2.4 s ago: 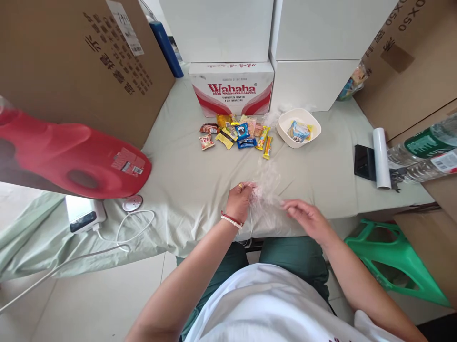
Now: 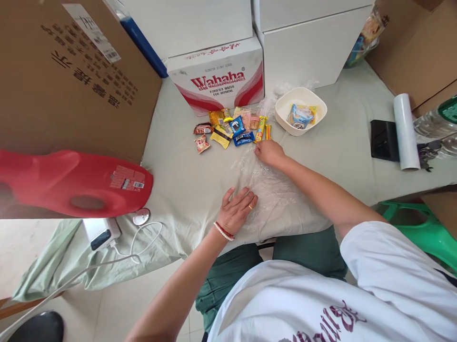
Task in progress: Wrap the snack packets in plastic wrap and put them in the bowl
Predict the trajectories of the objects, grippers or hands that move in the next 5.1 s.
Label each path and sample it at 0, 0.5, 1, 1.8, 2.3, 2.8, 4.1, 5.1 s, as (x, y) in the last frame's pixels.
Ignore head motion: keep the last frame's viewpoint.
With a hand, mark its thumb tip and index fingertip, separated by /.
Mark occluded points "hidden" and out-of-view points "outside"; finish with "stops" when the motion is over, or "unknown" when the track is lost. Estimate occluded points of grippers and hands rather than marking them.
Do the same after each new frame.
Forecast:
pink snack packet: (246, 119) (246, 119) (246, 119) (242, 122) hidden hidden (314, 164) (328, 152)
left hand: (247, 202)/(258, 196) (250, 200)/(245, 181) (249, 203)/(240, 181) stops
right hand: (254, 151)/(256, 154) (264, 173)/(259, 160) (277, 139)/(278, 136) (244, 126)/(252, 118) unknown

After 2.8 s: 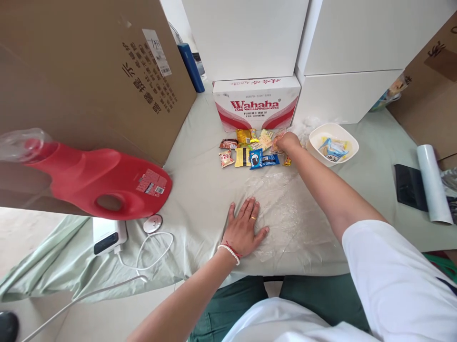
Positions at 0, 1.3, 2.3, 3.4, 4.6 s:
pink snack packet: hidden (338, 198) (358, 191) (349, 206) (281, 203)

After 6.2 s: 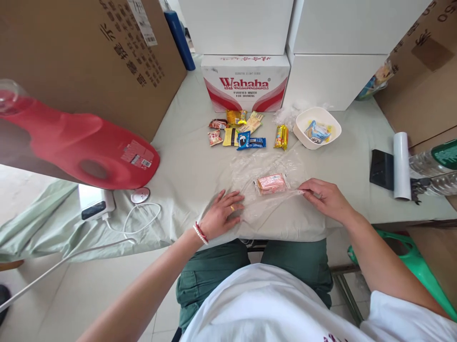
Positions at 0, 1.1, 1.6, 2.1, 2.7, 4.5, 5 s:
clear plastic wrap sheet: (270, 188) (265, 178) (261, 184) (281, 189) (278, 191) (310, 120) (306, 124)
pink snack packet: (271, 183) (271, 182) (268, 183) (273, 187) (271, 186) (309, 120) (306, 124)
left hand: (241, 219)/(244, 209) (255, 196)/(267, 188) (231, 183)/(234, 180) (267, 186)/(264, 177) (278, 208)/(281, 187) (221, 218)/(227, 214) (221, 219)/(228, 215)
right hand: (303, 193)/(297, 194) (268, 161)/(264, 156) (273, 197)/(258, 192) (270, 202)/(261, 192) (298, 193)/(300, 191) (314, 116)/(317, 116) (304, 101)/(308, 102)

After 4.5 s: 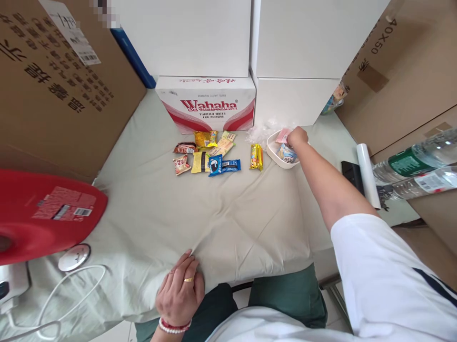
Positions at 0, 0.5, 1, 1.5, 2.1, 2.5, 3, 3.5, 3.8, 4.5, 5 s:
clear plastic wrap sheet: (266, 131) (266, 130) (255, 138) (232, 240) (235, 257) (239, 253) (242, 226) (315, 220) (305, 206) (264, 220) (264, 227)
left hand: (194, 267)/(202, 261) (195, 268)/(203, 261) (196, 270)/(203, 262) (216, 239)/(230, 242) (237, 251)/(239, 244) (234, 245)/(232, 242) (209, 226)/(195, 226) (208, 230)/(207, 227) (223, 235)/(226, 234) (242, 205)/(242, 203) (238, 218)/(229, 199)
right hand: (287, 132)/(290, 132) (275, 121)/(279, 120) (263, 140)/(261, 140) (251, 279)/(235, 281) (247, 237)/(249, 238) (249, 241)/(253, 241) (276, 219)/(279, 223) (326, 202)/(325, 205) (252, 213)/(247, 204) (229, 252)/(230, 225) (243, 277)/(232, 274)

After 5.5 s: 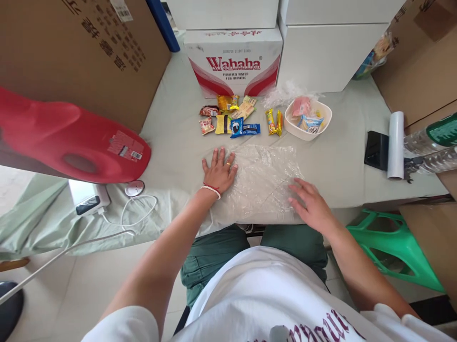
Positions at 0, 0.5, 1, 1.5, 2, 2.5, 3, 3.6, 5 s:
clear plastic wrap sheet: (263, 181) (279, 182) (264, 169) (255, 163) stops
orange-yellow snack packet: (225, 103) (225, 103) (225, 103) (225, 103) (225, 103) (225, 103) (224, 102) (257, 173) (264, 173)
red and white snack packet: (207, 125) (207, 125) (207, 125) (202, 129) (271, 133) hidden hidden (273, 134) (273, 134)
pale yellow snack packet: (246, 107) (246, 107) (246, 107) (246, 107) (246, 107) (246, 102) (254, 117) stops
left hand: (235, 166)/(233, 154) (244, 177)/(248, 166) (242, 179)/(242, 164) (242, 179)/(242, 165) (242, 179)/(242, 164) (242, 179)/(242, 164) (242, 180)/(242, 165) (242, 178)/(242, 164) (242, 177)/(239, 160)
right hand: (290, 198)/(285, 186) (232, 210)/(226, 198) (243, 157)/(241, 161) (205, 133)/(202, 134) (274, 140)/(268, 137) (227, 116)/(225, 111) (228, 107)/(228, 103) (269, 173)/(257, 166) (273, 179)/(264, 168)

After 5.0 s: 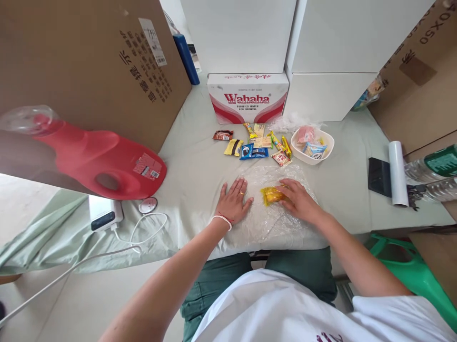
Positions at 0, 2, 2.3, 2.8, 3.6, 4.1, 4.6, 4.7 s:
clear plastic wrap sheet: (275, 207) (275, 207) (268, 201) (252, 204) (260, 206) (277, 202) (272, 200) (266, 199)
orange-yellow snack packet: (272, 195) (268, 199) (268, 199) (256, 198) (256, 198) (260, 195) (260, 196) (251, 192)
left hand: (250, 198)/(247, 181) (229, 207)/(226, 198) (233, 210)/(247, 201) (232, 208)/(228, 200) (227, 195)/(222, 194) (268, 203)/(269, 200) (263, 210)/(268, 202) (262, 212)/(267, 207)
right hand: (281, 201)/(272, 190) (277, 174)/(276, 170) (259, 181)/(257, 174) (270, 211)/(254, 207) (267, 209)/(253, 206) (270, 215)/(259, 211) (276, 192)/(275, 192) (259, 189)/(257, 188)

